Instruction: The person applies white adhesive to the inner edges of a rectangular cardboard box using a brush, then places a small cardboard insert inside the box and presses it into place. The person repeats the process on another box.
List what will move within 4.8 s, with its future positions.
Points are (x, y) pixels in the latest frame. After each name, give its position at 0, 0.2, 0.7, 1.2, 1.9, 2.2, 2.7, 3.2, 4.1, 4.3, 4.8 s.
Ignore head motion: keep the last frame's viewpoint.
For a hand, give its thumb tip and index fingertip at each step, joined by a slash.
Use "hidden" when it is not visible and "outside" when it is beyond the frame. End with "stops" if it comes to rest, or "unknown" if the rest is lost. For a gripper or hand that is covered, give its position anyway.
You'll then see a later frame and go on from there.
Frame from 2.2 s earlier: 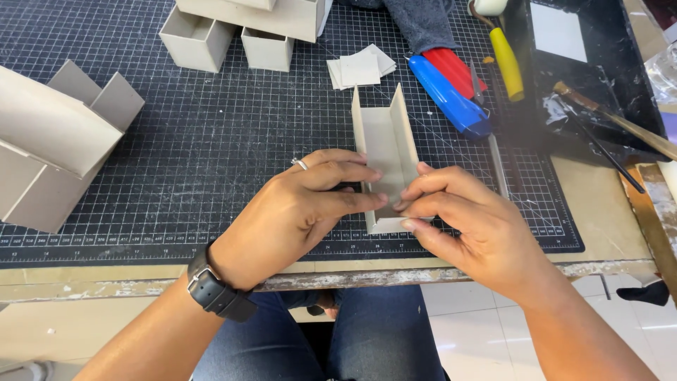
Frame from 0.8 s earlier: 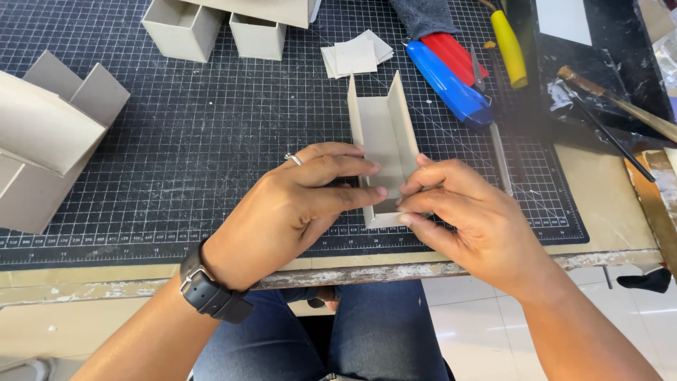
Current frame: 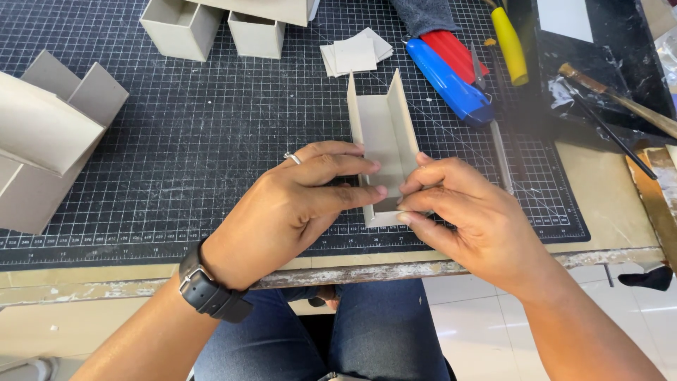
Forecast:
left hand: (337, 188)/(384, 193) (342, 190)/(384, 195) (344, 192)/(383, 195) (344, 192)/(383, 195) (339, 189)/(383, 194) (344, 193)/(384, 196) (351, 197)/(386, 194) (364, 216)/(384, 202) (365, 212)/(385, 194) (368, 213)/(386, 198) (362, 207)/(384, 196)

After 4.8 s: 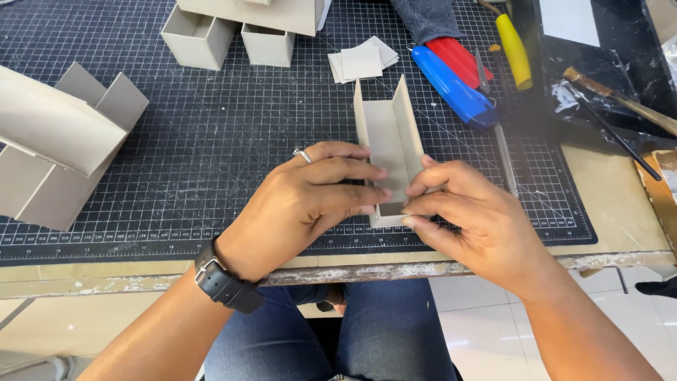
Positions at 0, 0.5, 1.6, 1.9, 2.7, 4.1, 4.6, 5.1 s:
left hand: (366, 206)/(388, 196) (373, 216)/(390, 197) (373, 219)/(390, 198) (374, 218)/(390, 199) (378, 224)/(397, 214) (376, 217)/(398, 218) stops
right hand: (410, 222)/(405, 213) (410, 223)/(405, 213) (412, 222)/(405, 214) (411, 222)/(405, 214) (411, 222)/(406, 214) (437, 223)/(437, 202) (436, 224)/(437, 206) (446, 219)/(432, 213)

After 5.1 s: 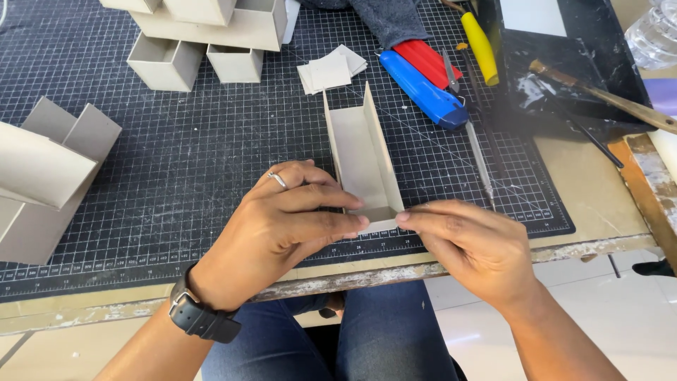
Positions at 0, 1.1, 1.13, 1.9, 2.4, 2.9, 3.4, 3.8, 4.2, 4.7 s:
left hand: (347, 232)/(366, 231) (346, 234)/(367, 230) (346, 234)/(366, 230) (344, 224)/(361, 202) (340, 224)/(363, 225) (343, 223)/(364, 227) (344, 220)/(363, 229) (352, 219)/(363, 233) (334, 218)/(365, 232) (339, 233)/(364, 224)
right hand: (416, 225)/(401, 220) (419, 227)/(409, 208) (419, 226)/(409, 209) (420, 223)/(401, 222) (419, 224)/(401, 222) (422, 224)/(400, 224) (417, 226)/(400, 223) (415, 226)/(400, 224) (411, 231)/(398, 223) (413, 235)/(414, 208)

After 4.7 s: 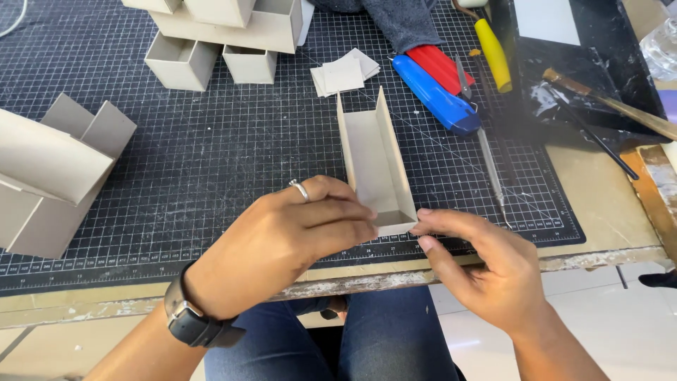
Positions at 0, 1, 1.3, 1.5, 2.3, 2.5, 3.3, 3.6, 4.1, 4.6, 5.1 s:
long open cardboard box: (376, 163) (375, 163) (374, 163) (374, 163) (376, 164) (375, 168) (375, 168) (375, 168) (379, 169) (362, 176) (397, 183)
left hand: (353, 236)/(377, 228) (354, 230)/(367, 226) (356, 238)/(368, 229) (354, 241)/(371, 230) (346, 230)/(376, 215) (323, 216)/(351, 198) (263, 183)/(262, 193) (310, 156)/(295, 178) (378, 135)/(335, 34) (370, 153)/(371, 164) (402, 139)/(446, 117)
right hand: (425, 240)/(426, 213) (420, 234)/(415, 228) (421, 232)/(415, 230) (422, 234)/(415, 230) (426, 236)/(433, 212) (435, 234)/(444, 204) (444, 214)/(448, 191) (444, 183)/(438, 158) (480, 168)/(470, 145) (520, 196)/(518, 171) (532, 212)/(540, 197)

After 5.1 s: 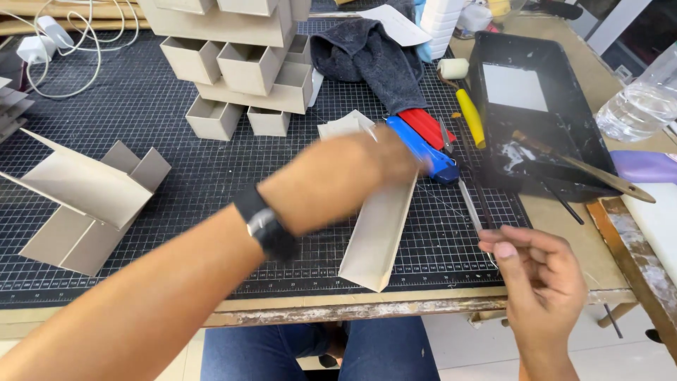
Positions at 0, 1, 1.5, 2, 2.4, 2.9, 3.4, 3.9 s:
small cardboard square insert: (344, 127) (368, 99) (426, 154) (416, 174) (409, 180) (412, 184) stops
thin black glue brush: (550, 190) (550, 190) (612, 164) (601, 140) (635, 180) (541, 278) (539, 279) (537, 270)
left hand: (389, 183)/(424, 166) (378, 125)/(387, 70) (424, 161)/(433, 142) (417, 181)/(423, 172) (408, 192)/(402, 186) (408, 196)/(407, 187) stops
right hand: (499, 247)/(505, 235) (635, 249)/(672, 256) (578, 157)/(568, 151) (596, 130)/(572, 139) (673, 179)/(638, 183) (574, 293)/(547, 264) (563, 283)/(542, 265) (555, 264)/(539, 255)

